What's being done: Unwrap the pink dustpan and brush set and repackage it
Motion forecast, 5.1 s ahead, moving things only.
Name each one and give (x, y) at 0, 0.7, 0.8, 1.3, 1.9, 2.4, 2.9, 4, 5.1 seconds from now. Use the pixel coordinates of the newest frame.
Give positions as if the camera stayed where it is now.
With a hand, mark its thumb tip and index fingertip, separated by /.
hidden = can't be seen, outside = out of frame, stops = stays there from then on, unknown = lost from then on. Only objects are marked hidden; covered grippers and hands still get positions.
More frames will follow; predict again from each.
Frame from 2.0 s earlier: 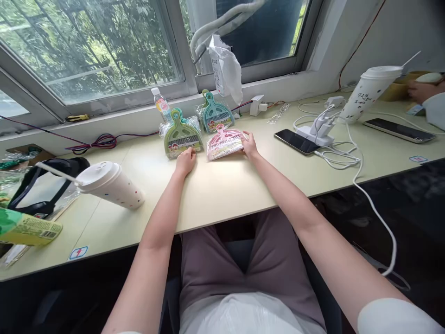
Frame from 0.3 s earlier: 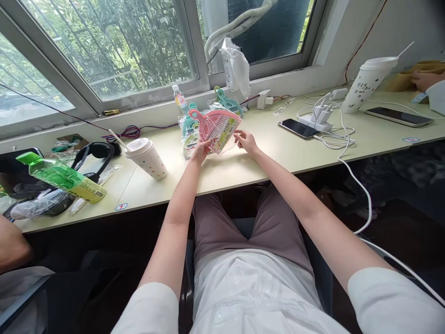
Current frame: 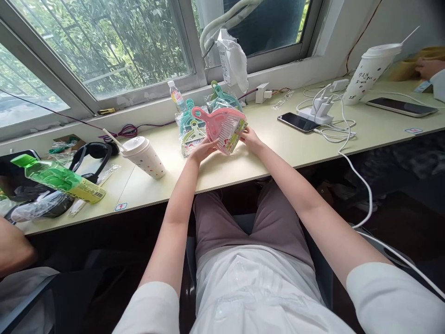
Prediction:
pink dustpan: (222, 127) (221, 130) (222, 130) (219, 141) (244, 117) (226, 127) (231, 140) (233, 142) (225, 131)
pink brush with white bristles: (222, 126) (222, 130) (222, 129) (219, 140) (242, 115) (226, 126) (231, 140) (229, 145) (224, 124)
yellow-green paper label: (236, 135) (240, 133) (242, 132) (242, 140) (256, 122) (243, 122) hidden (302, 139) (302, 139)
clear plastic bag: (222, 128) (219, 130) (217, 130) (209, 140) (189, 132) (187, 143) stops
left hand: (220, 141)/(222, 133) (188, 121)/(200, 124) (182, 121)/(192, 121) (205, 131)/(203, 135) (182, 131)/(162, 128) (220, 134)/(227, 138) (223, 144)/(226, 142) (225, 145)/(227, 138) (220, 131)/(214, 122)
right hand: (232, 129)/(237, 129) (232, 126)/(237, 127) (233, 126)/(238, 126) (229, 135)/(232, 133) (254, 124)/(261, 122) (238, 127)/(246, 123) unknown

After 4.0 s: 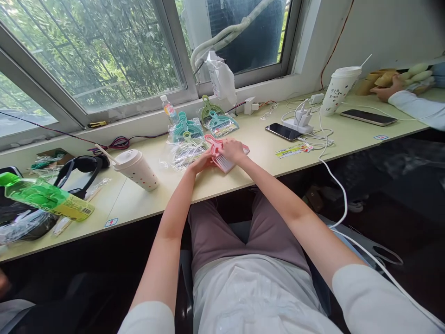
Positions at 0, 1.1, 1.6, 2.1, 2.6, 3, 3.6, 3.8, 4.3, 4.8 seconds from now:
pink dustpan: (225, 153) (217, 143) (228, 147) (230, 145) (213, 144) (227, 152) (232, 158) (233, 158) (235, 159) (238, 161)
pink brush with white bristles: (222, 156) (216, 137) (227, 146) (228, 146) (231, 147) (255, 144) (263, 149) (264, 149) (263, 150) (248, 143)
left hand: (217, 156)/(220, 149) (212, 143)/(206, 135) (216, 141)/(219, 135) (222, 142)/(219, 136) (202, 144)/(200, 138) (210, 147)/(212, 145) (212, 150)/(213, 153) (211, 149)/(212, 152) (218, 154)/(215, 163) (229, 161)/(225, 170)
right hand: (220, 149)/(222, 148) (214, 138)/(219, 138) (225, 139)/(229, 140) (225, 138)/(229, 140) (225, 141)/(225, 138) (245, 144)/(252, 137) (255, 148)/(261, 143) (254, 145)/(260, 143) (252, 151)/(257, 146) (237, 142)/(240, 139)

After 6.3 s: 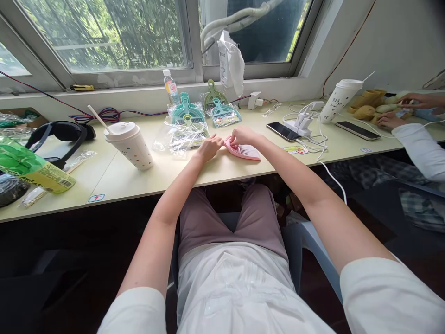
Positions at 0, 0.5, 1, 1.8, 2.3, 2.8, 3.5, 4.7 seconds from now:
pink dustpan: (243, 151) (242, 152) (230, 145) (223, 137) (224, 139) (224, 139) (228, 139) (220, 126)
pink brush with white bristles: (242, 149) (242, 150) (229, 142) (223, 136) (224, 138) (224, 139) (227, 137) (219, 125)
yellow-green paper label: (295, 149) (295, 149) (295, 149) (296, 147) (265, 153) (264, 148) (244, 150) (242, 132)
left hand: (215, 145)/(224, 145) (215, 147)/(221, 146) (218, 140)/(225, 136) (220, 136)/(219, 131) (220, 138)/(220, 133) (219, 138)/(219, 134) (226, 143)/(225, 136) (220, 138)/(214, 123)
right hand: (232, 146)/(233, 146) (230, 149)/(235, 147) (224, 143)/(228, 135) (268, 145)/(275, 140) (256, 146)/(258, 135) (261, 149)/(262, 134) (235, 152)/(233, 147) (230, 135)/(234, 132)

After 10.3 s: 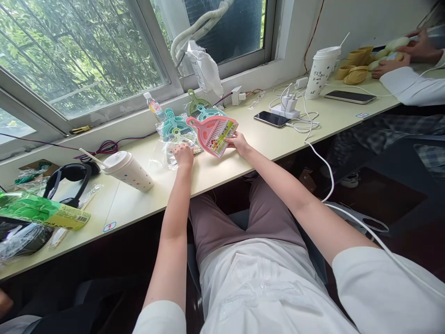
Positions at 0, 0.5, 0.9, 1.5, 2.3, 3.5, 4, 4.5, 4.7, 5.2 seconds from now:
pink dustpan: (213, 133) (214, 134) (213, 134) (210, 142) (212, 132) (213, 132) (213, 132) (209, 134) (205, 131) (202, 127)
pink brush with white bristles: (213, 132) (213, 133) (213, 134) (210, 141) (212, 131) (212, 131) (212, 130) (208, 133) (204, 130) (201, 127)
yellow-green paper label: (223, 137) (224, 138) (223, 138) (221, 142) (224, 137) (223, 136) (223, 136) (220, 138) (216, 134) (212, 135)
clear plastic bag: (174, 150) (168, 133) (172, 139) (173, 135) (183, 125) (205, 124) (206, 122) (203, 125) (199, 123) (199, 120)
left hand: (194, 147)/(193, 145) (185, 145)/(189, 144) (184, 149)/(183, 143) (176, 141)/(178, 141) (186, 134)/(174, 129) (210, 143)/(214, 143) (211, 142)/(215, 141) (208, 144)/(212, 142) (207, 142)/(211, 140) (206, 142)/(205, 139)
right hand: (223, 139)/(227, 134) (223, 140)/(227, 134) (223, 140)/(226, 135) (221, 143)/(223, 138) (221, 137)/(226, 132) (220, 137)/(225, 132) (221, 137)/(226, 132) (217, 140)/(221, 135) (215, 136)/(217, 131) (210, 137)/(214, 131)

